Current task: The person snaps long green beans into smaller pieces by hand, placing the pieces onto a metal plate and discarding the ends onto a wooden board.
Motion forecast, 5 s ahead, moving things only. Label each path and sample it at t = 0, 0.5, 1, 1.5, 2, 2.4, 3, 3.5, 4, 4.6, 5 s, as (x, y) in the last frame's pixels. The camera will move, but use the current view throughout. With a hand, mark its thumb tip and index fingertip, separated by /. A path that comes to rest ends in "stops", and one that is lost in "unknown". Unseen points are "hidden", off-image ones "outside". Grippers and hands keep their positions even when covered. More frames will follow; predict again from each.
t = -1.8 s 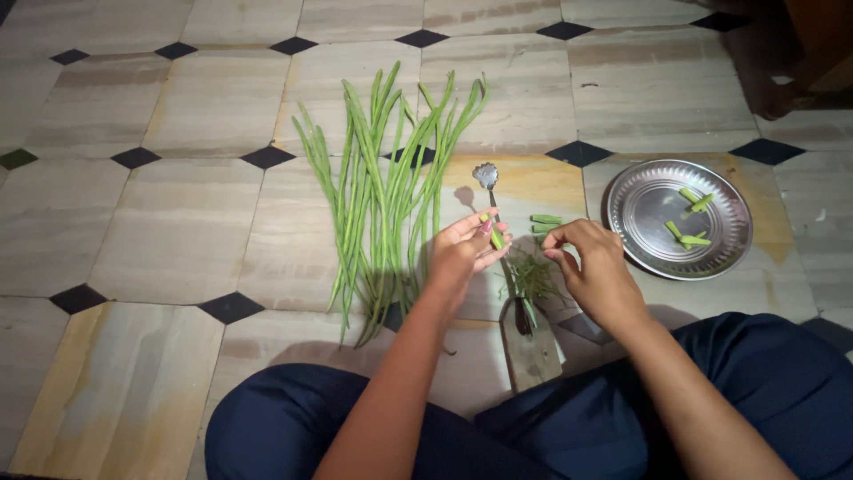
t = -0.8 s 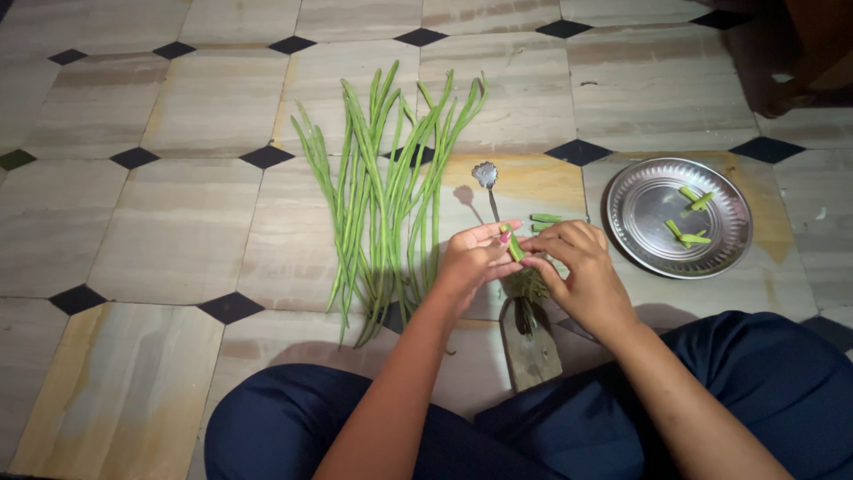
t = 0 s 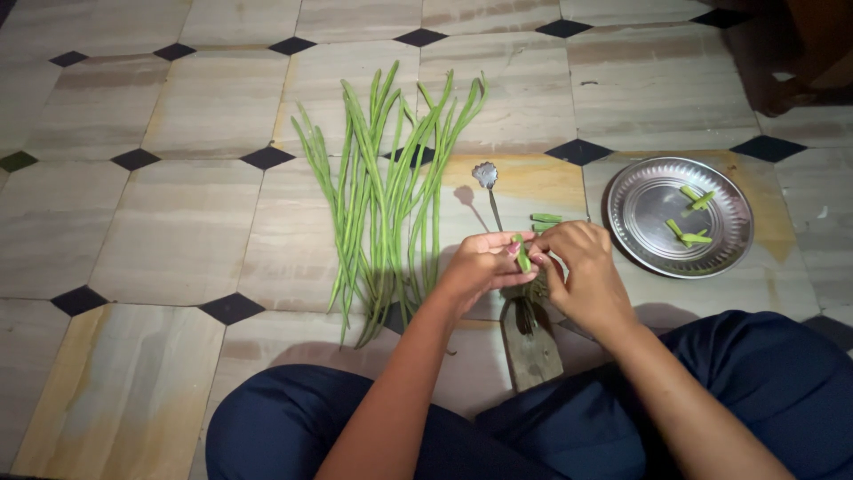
short green bean piece: (521, 255) (527, 259) (529, 283) (515, 259) (525, 257) (527, 258) (529, 261) (526, 268) stops
left hand: (519, 246)/(533, 238) (526, 250)/(537, 245) (533, 271)/(551, 272) (516, 251)/(520, 237) (524, 252)/(525, 242) (527, 252)/(528, 241) (529, 254)/(531, 242) (528, 258)/(529, 249) (527, 263)/(528, 256) (526, 253)/(532, 248) (523, 257)/(531, 250)
right hand: (538, 257)/(539, 250) (546, 254)/(546, 249) (591, 224)/(590, 224) (564, 240)/(568, 235) (536, 252)/(540, 239) (538, 251)/(544, 238) (537, 254)/(545, 244) (537, 258)/(541, 246) (537, 257)/(538, 247) (537, 254)/(539, 249) (534, 257)/(535, 241)

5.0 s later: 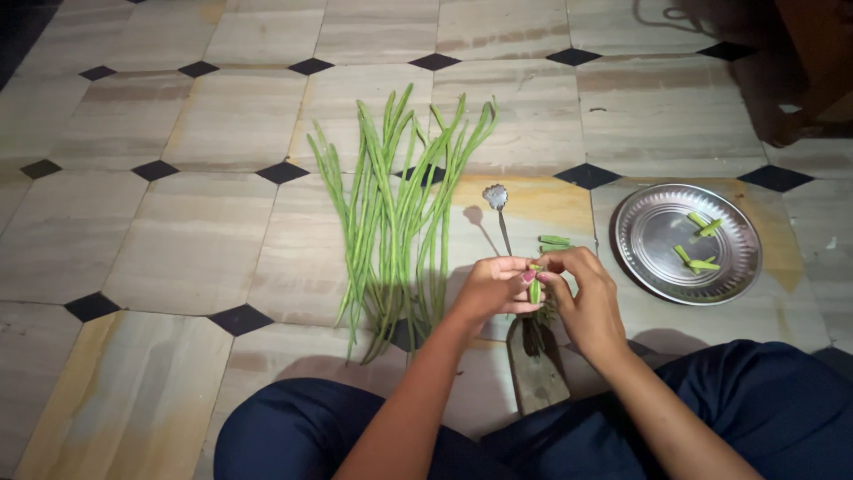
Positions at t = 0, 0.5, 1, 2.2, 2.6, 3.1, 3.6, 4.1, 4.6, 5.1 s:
short green bean piece: (534, 285) (535, 283) (484, 243) (536, 277) (535, 283) (534, 285) (534, 285) (497, 250) (501, 250) (518, 261)
left hand: (532, 274)/(539, 268) (533, 272)/(540, 267) (475, 239)/(479, 229) (535, 267)/(537, 260) (534, 274)/(536, 267) (533, 276)/(535, 269) (534, 275)/(538, 269) (490, 247)/(491, 235) (499, 249)/(502, 233) (514, 259)/(520, 245)
right hand: (543, 276)/(545, 260) (545, 272)/(546, 265) (556, 266)/(561, 264) (546, 268)/(554, 261) (551, 274)/(556, 267) (547, 274)/(550, 267) (542, 273)/(543, 265) (542, 284)/(535, 274) (557, 265)/(555, 258) (545, 268)/(546, 261)

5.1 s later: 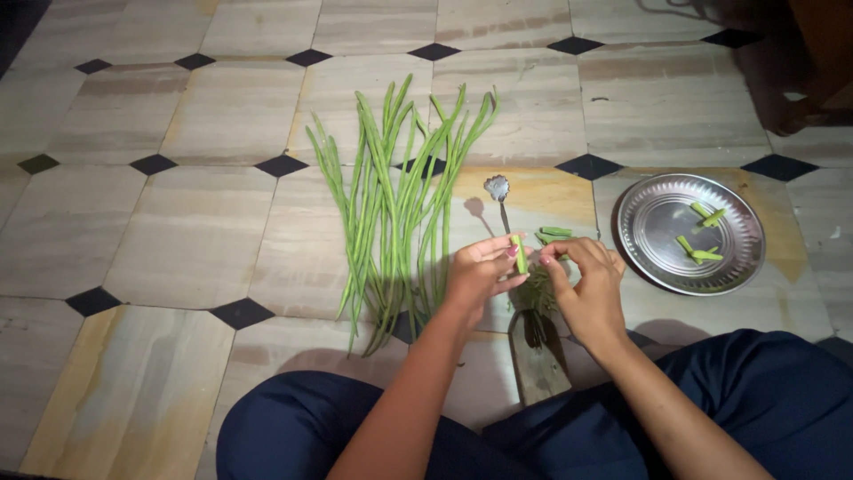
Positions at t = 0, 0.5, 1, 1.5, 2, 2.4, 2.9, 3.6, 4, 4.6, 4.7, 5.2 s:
short green bean piece: (518, 255) (533, 269) (532, 275) (530, 279) (509, 251) (504, 246) (537, 264) (535, 271) (532, 275) (519, 262) (502, 251) (496, 245)
left hand: (515, 253)/(521, 238) (530, 256)/(537, 253) (533, 260)/(538, 259) (532, 264)/(536, 261) (501, 240)/(510, 235) (498, 236)/(505, 227) (533, 251)/(540, 246) (534, 256)/(539, 253) (533, 262)/(537, 259) (516, 251)/(524, 245) (495, 241)/(503, 234) (492, 232)/(499, 224)
right hand: (545, 261)/(547, 255) (541, 261)/(545, 252) (543, 263)/(548, 251) (540, 267)/(544, 256) (539, 273)/(538, 263) (554, 256)/(561, 250) (547, 256)/(553, 246) (543, 261)/(550, 251) (542, 269)/(545, 257) (534, 279)/(530, 266) (529, 286)/(522, 270) (547, 270)/(549, 261)

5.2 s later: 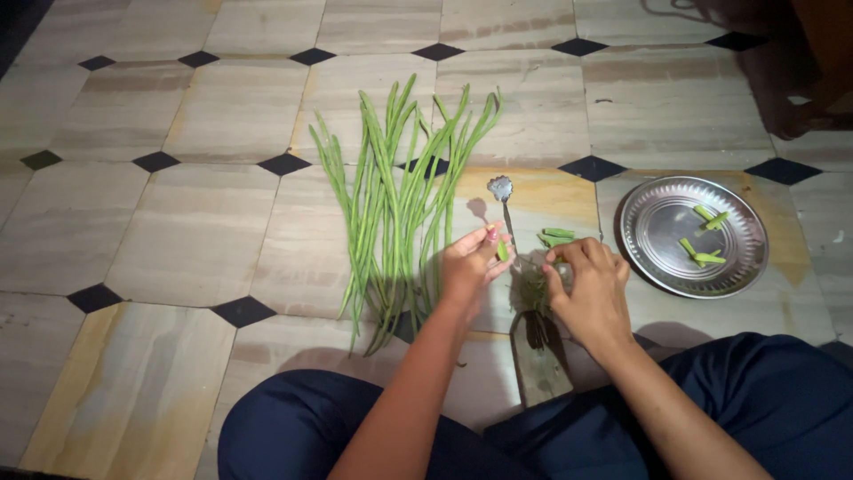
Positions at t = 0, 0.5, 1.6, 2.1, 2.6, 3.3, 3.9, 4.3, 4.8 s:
short green bean piece: (498, 245) (526, 259) (538, 273) (534, 280) (510, 255) (513, 251) (527, 268) (485, 240) (526, 255)
left hand: (495, 233)/(502, 224) (529, 250)/(537, 243) (541, 262)/(543, 254) (533, 267)/(534, 264) (503, 244)/(509, 238) (507, 240)/(519, 234) (527, 255)/(531, 249) (480, 228)/(485, 218) (524, 246)/(536, 236)
right hand: (550, 271)/(552, 261) (551, 260)/(557, 249) (554, 266)/(556, 251) (545, 271)/(538, 254) (535, 278)/(525, 265) (548, 264)/(541, 259) (538, 267)/(536, 248) (538, 270)/(540, 263) (547, 260)/(550, 247)

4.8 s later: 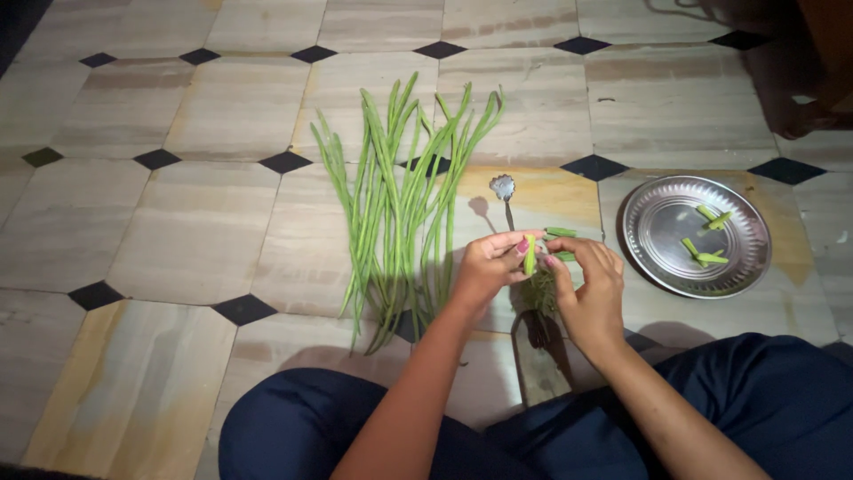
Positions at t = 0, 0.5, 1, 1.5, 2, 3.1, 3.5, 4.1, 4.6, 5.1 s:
short green bean piece: (529, 255) (537, 262) (533, 271) (530, 280) (526, 263) (509, 241) (516, 244) (524, 251) stops
left hand: (528, 245)/(540, 236) (535, 251)/(546, 241) (534, 256)/(540, 252) (530, 266)/(536, 263) (522, 248)/(533, 244) (506, 231)/(512, 222) (514, 236)/(516, 225) (522, 244)/(521, 238) stops
right hand: (550, 259)/(554, 246) (546, 260)/(551, 248) (545, 263)/(549, 251) (549, 273)/(544, 255) (545, 273)/(545, 261) (558, 269)/(546, 254) (540, 266)/(540, 259) (535, 274)/(540, 268) (540, 271)/(537, 258) (536, 275)/(538, 268)

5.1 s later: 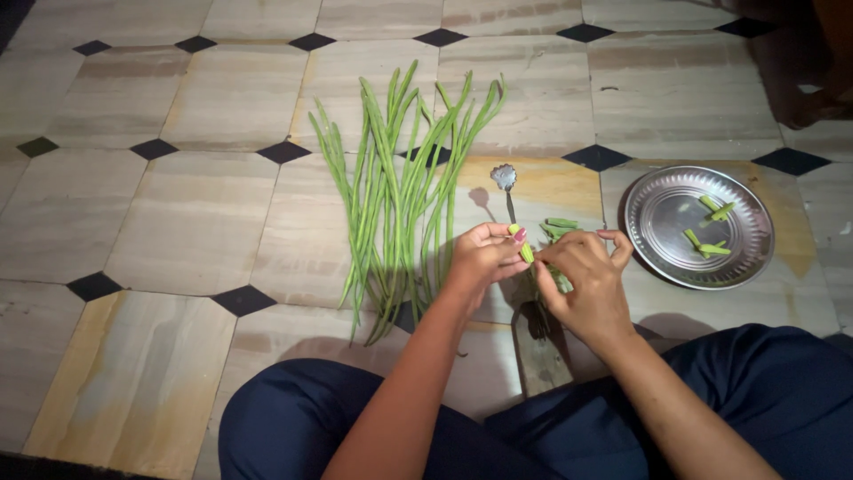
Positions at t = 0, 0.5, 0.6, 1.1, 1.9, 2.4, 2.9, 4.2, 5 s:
short green bean piece: (521, 244) (523, 251) (523, 253) (522, 254) (519, 251) (529, 259) (529, 262) (529, 260) (652, 255)
left hand: (520, 239)/(515, 231) (523, 244)/(521, 238) (522, 246)/(521, 238) (525, 245)/(522, 240) (519, 240)/(513, 239) (528, 253)/(529, 249) (528, 253)/(541, 246) (527, 255)/(525, 221) (481, 243)/(490, 226)
right hand: (537, 268)/(540, 261) (531, 277)/(539, 266) (531, 278)/(537, 268) (529, 279)/(534, 268) (533, 273)/(536, 265) (541, 263)/(545, 257) (576, 246)/(582, 242) (551, 251)/(551, 233) (723, 213)/(725, 200)

